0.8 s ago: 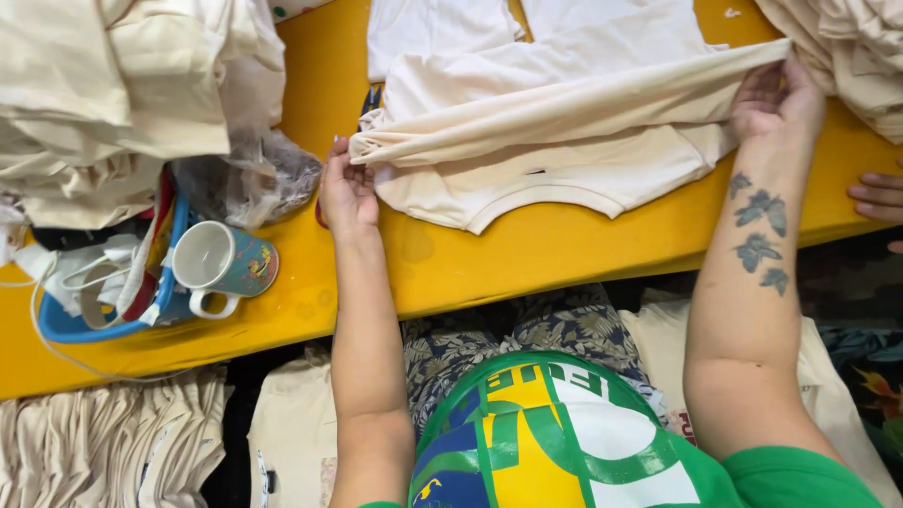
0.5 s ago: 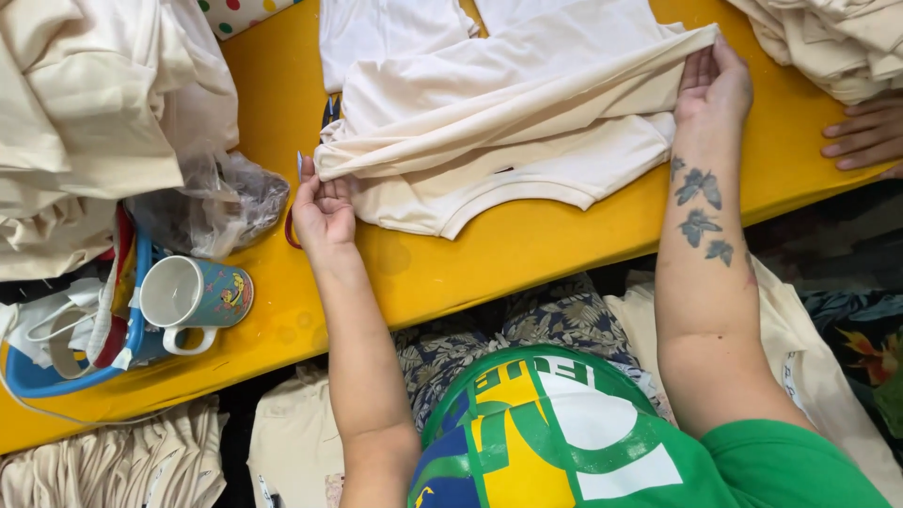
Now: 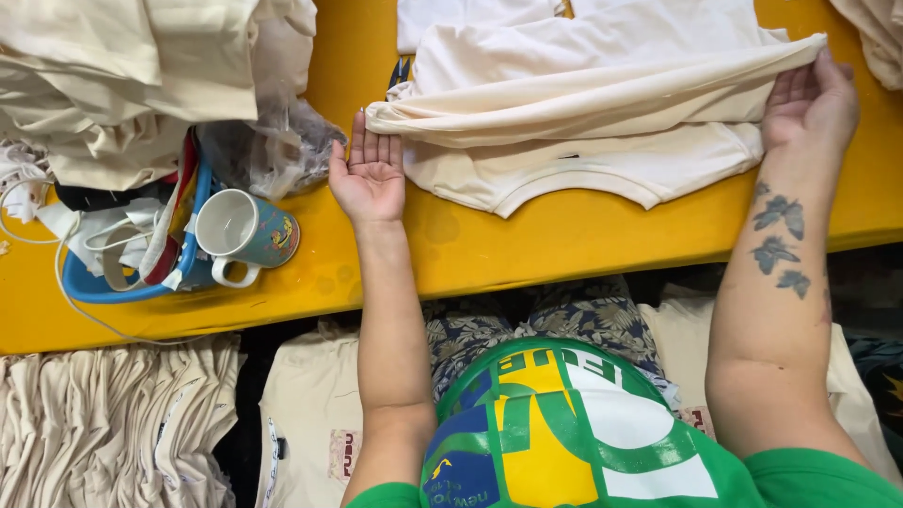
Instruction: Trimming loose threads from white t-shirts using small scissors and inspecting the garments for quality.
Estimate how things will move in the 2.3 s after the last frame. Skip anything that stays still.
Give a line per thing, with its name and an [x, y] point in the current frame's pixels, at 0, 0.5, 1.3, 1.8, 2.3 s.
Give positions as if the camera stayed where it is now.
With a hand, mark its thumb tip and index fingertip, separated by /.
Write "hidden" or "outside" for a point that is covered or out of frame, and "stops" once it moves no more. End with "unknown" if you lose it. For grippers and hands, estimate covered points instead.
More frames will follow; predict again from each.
cream t-shirt with red logo: [586, 102] [603, 128] [601, 202] [577, 202] [575, 147]
left hand: [338, 141]/[360, 118] [358, 187]/[358, 175] [406, 200]/[400, 204] [335, 111]/[337, 76] [339, 170]/[367, 166]
right hand: [822, 54]/[846, 58] [859, 182]/[891, 143] [771, 180]/[765, 166] unknown

